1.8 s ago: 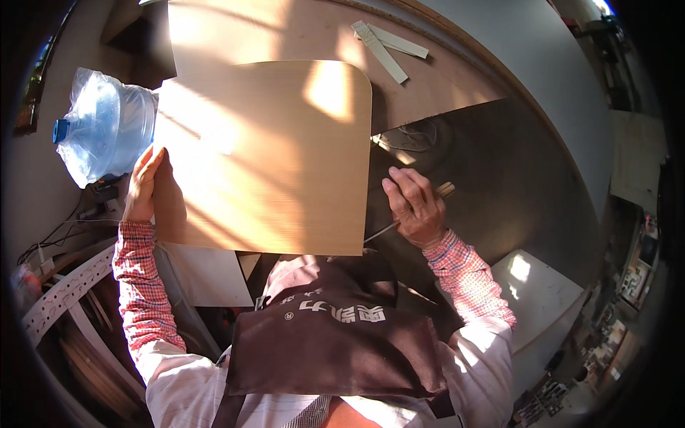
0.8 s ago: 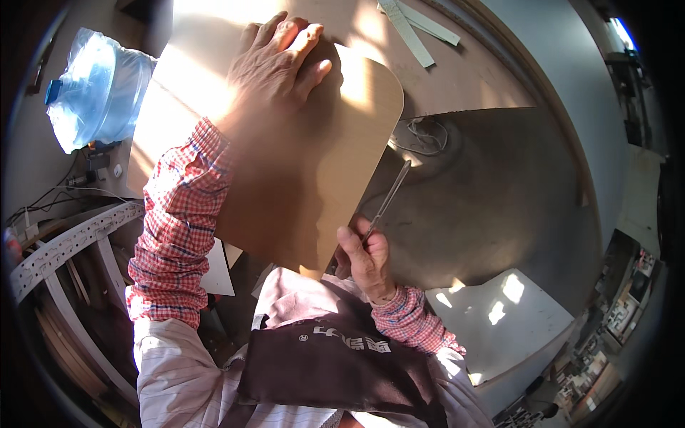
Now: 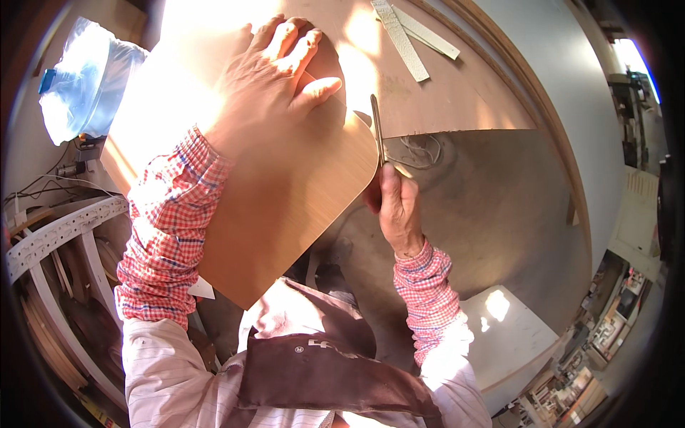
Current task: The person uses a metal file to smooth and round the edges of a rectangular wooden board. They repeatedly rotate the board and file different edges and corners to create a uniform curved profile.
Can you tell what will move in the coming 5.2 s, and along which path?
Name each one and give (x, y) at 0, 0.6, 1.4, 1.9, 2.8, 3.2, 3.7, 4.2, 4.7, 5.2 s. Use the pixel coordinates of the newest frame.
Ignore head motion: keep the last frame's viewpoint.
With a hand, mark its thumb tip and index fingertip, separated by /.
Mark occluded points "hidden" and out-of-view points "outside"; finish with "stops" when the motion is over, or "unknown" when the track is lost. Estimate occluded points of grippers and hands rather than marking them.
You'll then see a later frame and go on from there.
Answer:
wooden board with rounded corner: (241, 160) (244, 162) (247, 159) (247, 144) (247, 142) (251, 140) (251, 142) (249, 142) (249, 142) (258, 138)
screwdriver-like metal file with wooden handle: (382, 155) (383, 163) (384, 165) (385, 139) (390, 151) (397, 136) (389, 147) (381, 175) (364, 192) (387, 151)
left hand: (327, 80)/(312, 30) (330, 82)/(317, 27) (340, 120)/(352, 58) (343, 91)/(362, 41) (346, 91)/(363, 46) (344, 98)/(368, 71) (343, 104)/(368, 79) (347, 101)/(375, 78) (347, 110)/(374, 88) (374, 149)/(382, 87)
right hand: (388, 166)/(364, 188) (382, 170)/(375, 197) (379, 171)/(377, 194) (391, 145)/(376, 177) (386, 161)/(366, 190) (399, 142)/(381, 183) (391, 153)/(383, 192) (380, 167)/(369, 203) (373, 178)/(367, 214) (392, 161)/(382, 176)

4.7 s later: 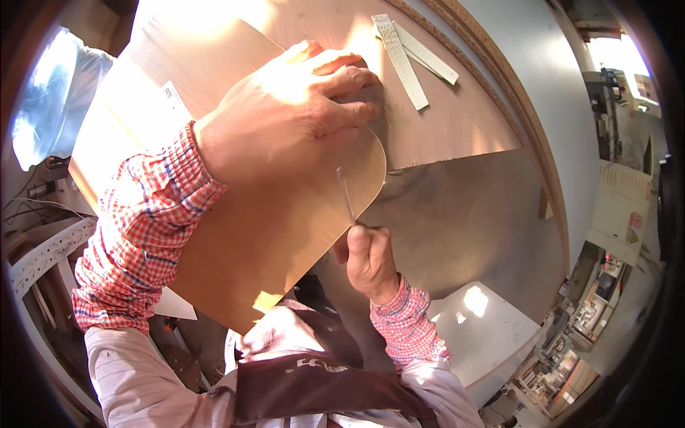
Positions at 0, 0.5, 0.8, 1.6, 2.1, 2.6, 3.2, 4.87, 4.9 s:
wooden board with rounded corner: (230, 173) (245, 177) (254, 165) (280, 149) (275, 153) (270, 151) (271, 154) (253, 160) (253, 159)
screwdriver-like metal file with wooden handle: (352, 217) (375, 173) (381, 177) (380, 188) (391, 172) (374, 198) (409, 169) (383, 213) (389, 200)
left hand: (337, 136)/(366, 110) (372, 185)/(378, 112) (396, 146)/(373, 102) (409, 144)/(377, 142) (398, 115)/(416, 108) (403, 121)/(435, 111) (411, 65)/(431, 65) (383, 32)/(391, 35) (384, 33)/(392, 35)
right hand: (363, 205)/(354, 238) (381, 185)/(368, 198) (384, 182)/(364, 191) (389, 190)/(363, 209) (400, 179)/(381, 203) (378, 198)/(358, 216) (408, 184)/(402, 202) (396, 204)/(399, 235) (399, 199)/(403, 230)

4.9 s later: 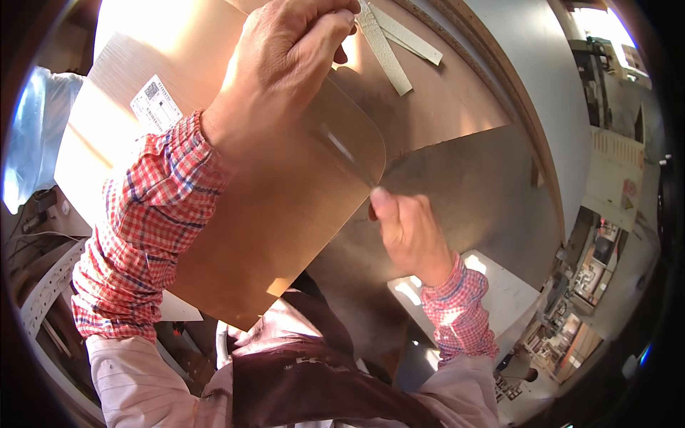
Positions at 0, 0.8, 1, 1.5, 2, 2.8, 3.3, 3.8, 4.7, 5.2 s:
wooden board with rounded corner: (225, 160) (226, 159) (230, 157) (234, 159) (234, 161) (242, 161) (238, 161) (237, 160) stops
screwdriver-like metal file with wooden handle: (370, 184) (346, 218) (365, 191) (359, 186) (366, 185) (379, 174) (379, 168) (367, 183) (387, 158) (381, 169)
left hand: (344, 16)/(355, 17) (346, 20)/(362, 19) (342, 23)/(359, 20) (336, 19)/(354, 17) (347, 21)/(363, 20) (350, 95)/(371, 54) (354, 89)/(374, 49) (352, 90)/(370, 49) (352, 88)/(367, 54) (346, 90)/(362, 55)
right hand: (379, 182)/(387, 212) (354, 215)/(359, 234) (360, 199)/(345, 226) (360, 195)/(347, 228) (361, 205)/(361, 228) (375, 182)/(354, 207) (369, 186)/(347, 219) (367, 193)/(343, 223) (371, 187)/(367, 213) (380, 177)/(355, 204)

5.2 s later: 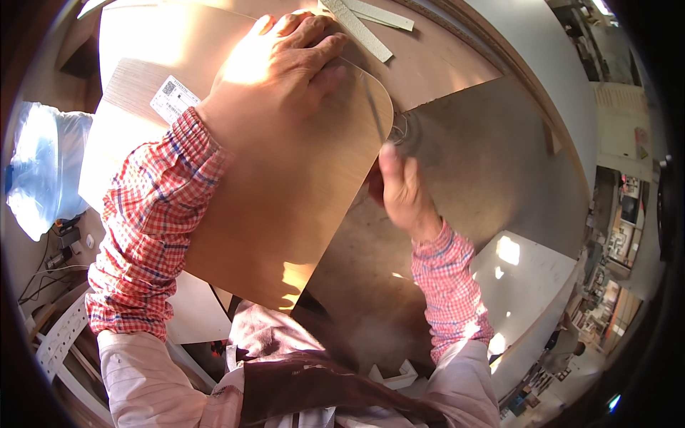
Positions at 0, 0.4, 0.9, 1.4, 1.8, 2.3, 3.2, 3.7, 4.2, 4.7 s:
wooden board with rounded corner: (238, 152) (233, 152) (237, 151) (236, 150) (233, 150) (236, 150) (238, 152) (238, 154) (230, 154) (220, 160)
screwdriver-like metal file with wooden handle: (382, 139) (378, 135) (387, 123) (379, 148) (381, 147) (385, 138) (346, 209) (376, 147) (319, 249) (333, 211)
left hand: (329, 70)/(337, 37) (324, 64)/(335, 34) (307, 45)/(323, 33) (306, 49)/(323, 33) (312, 49)/(330, 32) (305, 45)/(325, 28) (309, 45)/(324, 31) (322, 33)/(318, 35) (324, 27)/(315, 34) (310, 20)/(310, 22)
right hand: (381, 145)/(365, 181) (375, 156)/(380, 189) (383, 140)/(398, 180) (389, 148)/(408, 183) (377, 165)/(386, 205) (372, 168)/(377, 200) (355, 204)/(366, 224) (372, 166)/(349, 203) (332, 227)/(333, 246) (330, 217)/(326, 248)

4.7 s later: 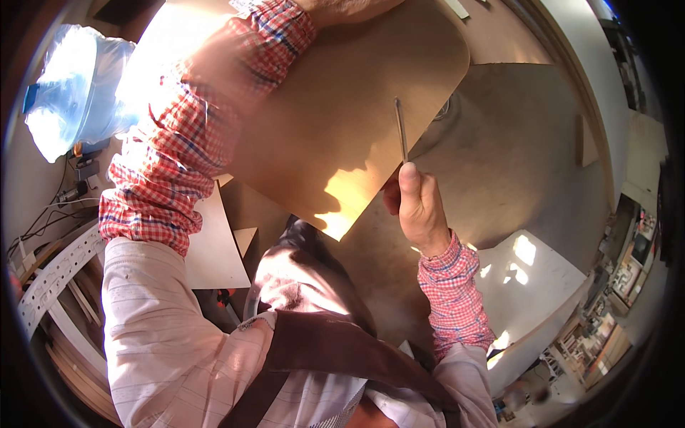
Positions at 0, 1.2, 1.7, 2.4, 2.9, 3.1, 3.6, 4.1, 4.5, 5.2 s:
wooden board with rounded corner: (298, 83) (304, 87) (285, 78) (287, 78) (292, 72) (285, 80) (289, 81) (287, 81) (284, 75) (299, 75)
screwdriver-like metal file with wooden handle: (405, 156) (369, 157) (350, 171) (337, 191) (348, 179) (338, 186) (354, 176) (350, 186) (406, 127) (358, 185)
left hand: outside (272, 164)/(287, 136) (264, 157)/(276, 138) (286, 154)/(288, 139) (286, 146)/(289, 132) (282, 148)/(292, 131) (285, 153)/(294, 128) (285, 155)/(297, 133) (284, 148)/(294, 124) (261, 143)/(291, 111)
right hand: (405, 158)/(386, 195) (373, 167)/(357, 197) (344, 187)/(339, 206) (327, 209)/(318, 206) (334, 205)/(321, 196) (326, 208)/(326, 211) (338, 203)/(359, 222) (355, 192)/(372, 219) (396, 145)/(387, 187) (356, 195)/(364, 235)

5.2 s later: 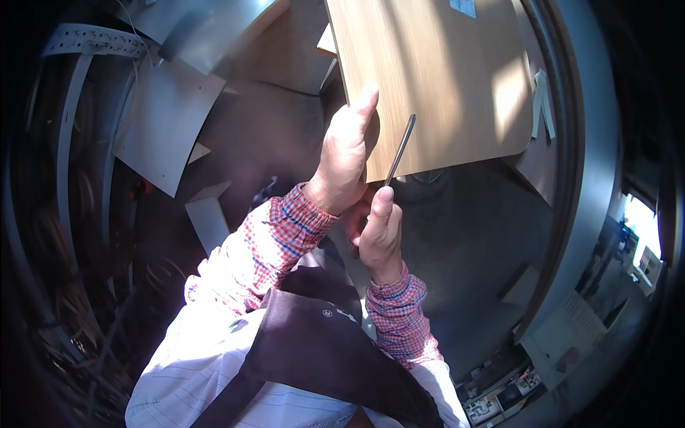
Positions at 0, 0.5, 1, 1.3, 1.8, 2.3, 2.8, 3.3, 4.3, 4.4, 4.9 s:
screwdriver-like metal file with wooden handle: (389, 180) (379, 201) (408, 220) (418, 231) (416, 232) (411, 211) (404, 212) (401, 209) (412, 179) stops
left hand: (370, 87)/(398, 89) (362, 88)/(392, 84) (372, 162)/(388, 174) (378, 159)/(383, 176) (376, 157)/(374, 182) (356, 134)/(368, 170) (375, 150)/(374, 171) (374, 142)/(382, 165) (393, 71)/(398, 76) stops
right hand: (388, 186)/(352, 221) (384, 203)/(347, 229) (386, 213)/(368, 226) (393, 225)/(377, 235) (393, 225)/(377, 235) (408, 216)/(379, 221) (401, 219)/(378, 227) (396, 214)/(375, 224) (406, 161)/(373, 180) (405, 159)/(373, 181) (407, 158)/(379, 181)

